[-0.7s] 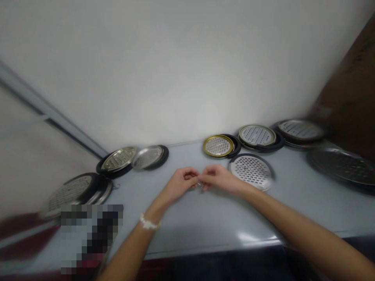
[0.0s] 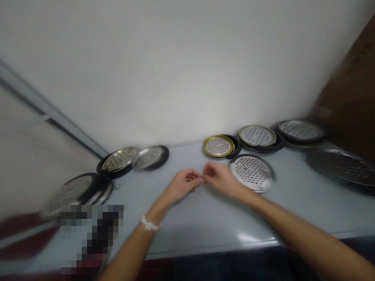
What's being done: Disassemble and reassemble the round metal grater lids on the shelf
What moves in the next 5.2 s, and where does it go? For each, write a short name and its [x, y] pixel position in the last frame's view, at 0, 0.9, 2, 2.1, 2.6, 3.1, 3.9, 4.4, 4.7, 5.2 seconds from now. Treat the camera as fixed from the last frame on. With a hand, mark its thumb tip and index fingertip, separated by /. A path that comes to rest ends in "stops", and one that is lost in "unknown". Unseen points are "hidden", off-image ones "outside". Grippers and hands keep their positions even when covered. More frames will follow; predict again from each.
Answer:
small metal wire clip: [202, 184] [202, 181] [201, 177] stops
left hand: [205, 181]/[201, 181] [203, 179]/[199, 177] [199, 175]/[200, 172] [199, 175]/[200, 172] [202, 175]/[201, 176] [204, 177]/[201, 179] [201, 177]/[201, 176] [200, 175]/[201, 177] [203, 178]/[203, 177] [202, 177]/[199, 178]

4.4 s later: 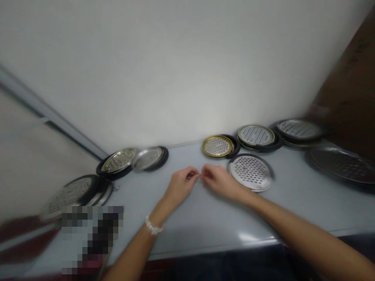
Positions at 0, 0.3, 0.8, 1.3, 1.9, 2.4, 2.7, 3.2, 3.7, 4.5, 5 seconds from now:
left hand: [199, 175]/[200, 177] [203, 178]/[202, 177] [201, 177]/[199, 178] [202, 178]/[200, 180] [201, 175]/[199, 177] [203, 178]/[199, 174] [204, 182]/[203, 171] [205, 180]/[201, 173] [205, 182]/[200, 179] [203, 177]/[197, 179] [200, 174]/[195, 175]
right hand: [206, 178]/[203, 179] [205, 177]/[202, 178] [204, 177]/[200, 175] [201, 175]/[200, 174] [199, 173]/[202, 169] [201, 172]/[203, 170] [201, 173]/[203, 171] [201, 176]/[204, 174] [201, 179]/[203, 178] [200, 181]/[201, 175] [203, 175]/[203, 170]

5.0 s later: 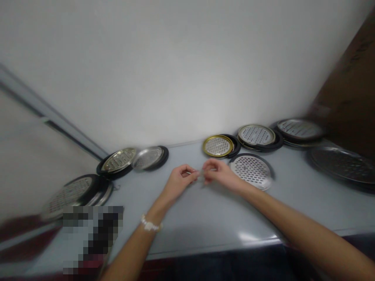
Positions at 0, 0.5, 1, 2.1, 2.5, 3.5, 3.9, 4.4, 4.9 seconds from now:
left hand: [200, 174]/[195, 175] [201, 177]/[197, 178] [202, 178]/[204, 177] [203, 177]/[202, 179] [203, 178]/[204, 179] [201, 179]/[203, 179] [197, 180]/[200, 178] stops
right hand: [204, 175]/[204, 170] [203, 177]/[203, 171] [200, 176]/[202, 177] [203, 174]/[203, 177] [206, 175]/[205, 178] [205, 176]/[204, 180] [204, 174]/[200, 177] [207, 175]/[201, 176] [207, 177]/[202, 180]

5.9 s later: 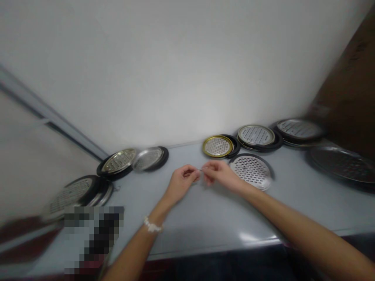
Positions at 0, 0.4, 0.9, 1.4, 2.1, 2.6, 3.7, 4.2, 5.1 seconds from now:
right hand: [200, 170]/[202, 172] [203, 168]/[205, 172] [202, 172]/[204, 178] [201, 172]/[204, 178] [201, 166]/[204, 172] [200, 168]/[204, 173] [199, 172]/[204, 180] [201, 166]/[205, 173] [199, 172]/[205, 180]

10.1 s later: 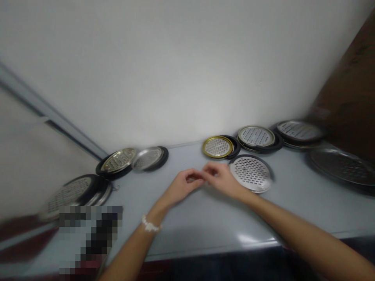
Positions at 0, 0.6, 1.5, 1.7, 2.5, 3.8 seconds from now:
small metal wire clip: [203, 176] [197, 169] [196, 170] [189, 166] [175, 160] [189, 166]
round silver perforated lid with black base: [251, 173] [251, 173] [219, 190] [210, 185] [190, 172] [193, 191]
left hand: [205, 182]/[205, 179] [198, 172]/[199, 180] [199, 173]/[197, 179] [193, 168]/[194, 174] [179, 160]/[178, 167] [186, 167]/[187, 174]
right hand: [199, 172]/[203, 178] [229, 150]/[234, 156] [220, 171]/[224, 166] [221, 169]/[220, 163] [201, 176]/[201, 168] [209, 213]/[196, 171]

